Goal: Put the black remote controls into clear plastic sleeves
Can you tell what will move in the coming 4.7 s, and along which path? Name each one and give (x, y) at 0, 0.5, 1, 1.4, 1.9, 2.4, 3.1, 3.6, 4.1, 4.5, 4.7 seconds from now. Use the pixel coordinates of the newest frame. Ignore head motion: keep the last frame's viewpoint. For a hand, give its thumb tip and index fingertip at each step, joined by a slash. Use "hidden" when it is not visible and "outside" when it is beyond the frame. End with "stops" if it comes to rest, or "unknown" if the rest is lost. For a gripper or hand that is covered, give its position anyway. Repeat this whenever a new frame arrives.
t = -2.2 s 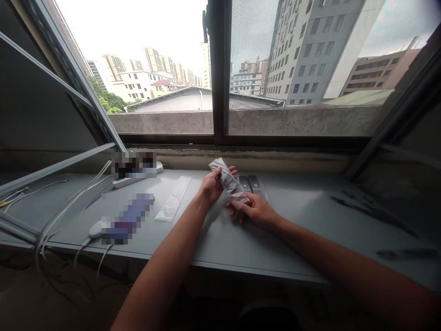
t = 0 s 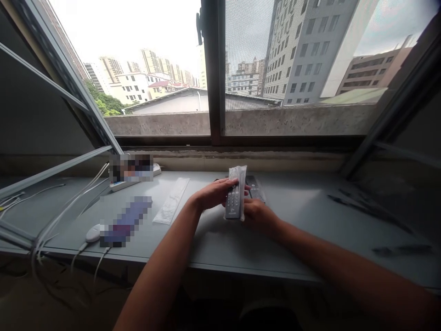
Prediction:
black remote in clear plastic sleeve: (235, 196) (237, 193) (233, 191) (221, 179) (222, 185) (215, 185) (221, 191) stops
black remote control: (218, 182) (218, 182) (218, 182) (218, 182) (218, 182) (218, 182) (218, 182) (196, 189) (206, 191) stops
left hand: (239, 180)/(245, 190) (238, 183)/(248, 191) (235, 182)/(242, 185) (223, 171)/(225, 170) (224, 179)/(223, 174) (219, 180)/(217, 174) (224, 189)/(221, 171) (211, 186)/(210, 181) (206, 179)/(201, 172) (202, 178)/(194, 183) (203, 178)/(194, 185)
right hand: (234, 214)/(227, 218) (235, 209)/(231, 214) (241, 194)/(233, 192) (239, 194)/(233, 191) (238, 196)/(233, 196) (237, 197)/(232, 197) (237, 199)/(233, 200) stops

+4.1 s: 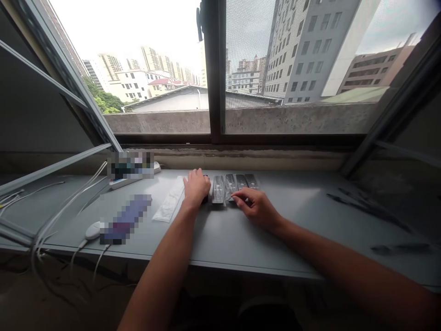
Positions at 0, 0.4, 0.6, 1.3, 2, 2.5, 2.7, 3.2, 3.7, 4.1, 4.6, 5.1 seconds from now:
clear plastic sleeve: (170, 199) (170, 199) (170, 200) (227, 171) (234, 177) (222, 167) (218, 171) (210, 170) (217, 170) (218, 172) stops
left hand: (205, 177)/(201, 170) (202, 176)/(193, 181) (203, 176)/(194, 184) (226, 168)/(218, 151) (231, 172)/(232, 163) (206, 158)/(205, 154) (217, 160)/(224, 160) (218, 166)/(223, 165) (223, 167)/(220, 168) (229, 172)/(226, 173) (218, 165)/(224, 167) (214, 165)/(220, 164)
right hand: (235, 199)/(231, 200) (234, 199)/(230, 200) (234, 199)/(230, 201) (236, 193)/(239, 174) (229, 203)/(229, 190) (243, 186)/(237, 184) (246, 185)/(237, 178) (244, 185)/(242, 171) (242, 188)/(236, 176) (238, 192)/(231, 181) (233, 199)/(227, 187) (233, 202)/(227, 183)

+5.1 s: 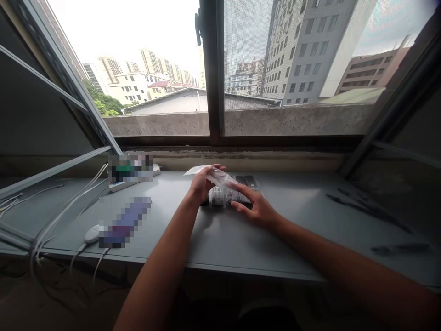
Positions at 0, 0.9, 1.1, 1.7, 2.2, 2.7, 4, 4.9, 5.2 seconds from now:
clear plastic sleeve: (214, 176) (209, 173) (208, 176) (213, 180) (214, 181) (212, 178) (194, 170) stops
left hand: (214, 167)/(220, 166) (204, 164)/(210, 161) (200, 163)/(205, 161) (197, 162)/(205, 160) (192, 164)/(200, 160) (191, 158)/(204, 156) (195, 156)/(198, 158) (197, 164)/(198, 165) (199, 166)/(203, 169)
right hand: (233, 204)/(227, 184) (231, 211)/(227, 179) (231, 212)/(223, 185) (230, 215)/(224, 184) (231, 213)/(224, 187) (235, 205)/(226, 185) (216, 182)/(208, 170) (221, 186)/(214, 175) (223, 183)/(213, 175)

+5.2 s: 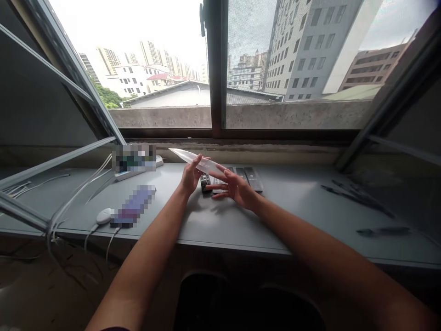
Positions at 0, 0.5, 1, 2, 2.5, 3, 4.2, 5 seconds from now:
black remote control: (205, 183) (205, 183) (205, 190) (214, 174) (226, 180) (234, 178) (230, 177) (227, 174)
clear plastic sleeve: (198, 162) (189, 164) (193, 162) (184, 159) (191, 163) stops
left hand: (200, 156)/(204, 160) (189, 154)/(187, 158) (186, 153)/(187, 157) (177, 154)/(179, 155) (186, 156)/(186, 158) (188, 156)/(190, 156) stops
right hand: (223, 172)/(213, 165) (221, 176)/(219, 171) (205, 209)/(196, 198) (221, 177)/(220, 168) (223, 173)/(219, 173) (236, 168)/(229, 171) (229, 170)/(225, 171) (228, 171)/(222, 173)

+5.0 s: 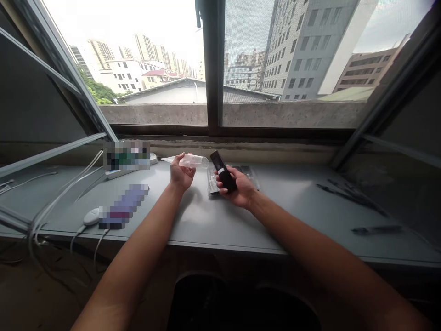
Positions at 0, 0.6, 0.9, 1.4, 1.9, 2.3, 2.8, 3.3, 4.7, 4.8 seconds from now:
black remote control: (223, 172) (225, 172) (223, 173) (220, 174) (219, 180) (220, 167) (219, 167) stops
clear plastic sleeve: (188, 161) (188, 161) (188, 161) (188, 162) (187, 161) (188, 161) (183, 160) (183, 159) (199, 148) (200, 145)
left hand: (185, 153)/(187, 153) (186, 155)/(188, 154) (187, 155)/(189, 154) (185, 154)/(188, 154) (181, 155)/(182, 157) (183, 153)/(183, 155) (177, 153)/(178, 153) (176, 153)/(177, 152) (214, 161)/(218, 159) (216, 163)/(219, 160)
right hand: (224, 169)/(218, 171) (225, 165)/(220, 170) (228, 168)/(219, 171) (220, 175)/(219, 173) (214, 183)/(213, 175) (217, 171)/(216, 170) (220, 169)/(218, 162) (219, 171)/(216, 165) (212, 176)/(215, 167) (213, 175)/(216, 164)

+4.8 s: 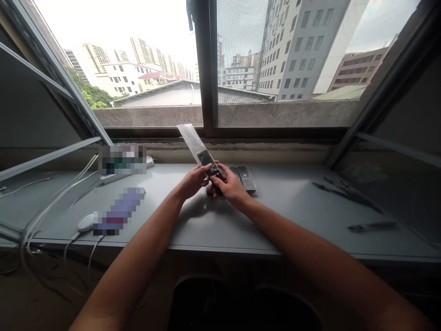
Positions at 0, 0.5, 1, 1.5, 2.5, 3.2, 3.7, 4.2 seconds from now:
black remote control: (213, 171) (204, 173) (209, 168) (214, 165) (206, 170) (202, 178) (206, 177) (205, 176)
clear plastic sleeve: (195, 147) (183, 148) (195, 145) (206, 152) (202, 164) (198, 174) (204, 172) (202, 172)
left hand: (212, 165)/(215, 162) (198, 155)/(200, 155) (201, 155)/(204, 162) (211, 164)/(207, 174) (211, 161)/(214, 165) (196, 160)/(197, 156) (211, 163)/(211, 162) (201, 160)/(202, 158)
right hand: (210, 177)/(213, 166) (203, 183)/(208, 186) (207, 177)/(211, 185) (215, 169)/(215, 172) (205, 181)/(209, 181) (203, 186)/(209, 192) (203, 183)/(209, 190) (209, 184)/(212, 191)

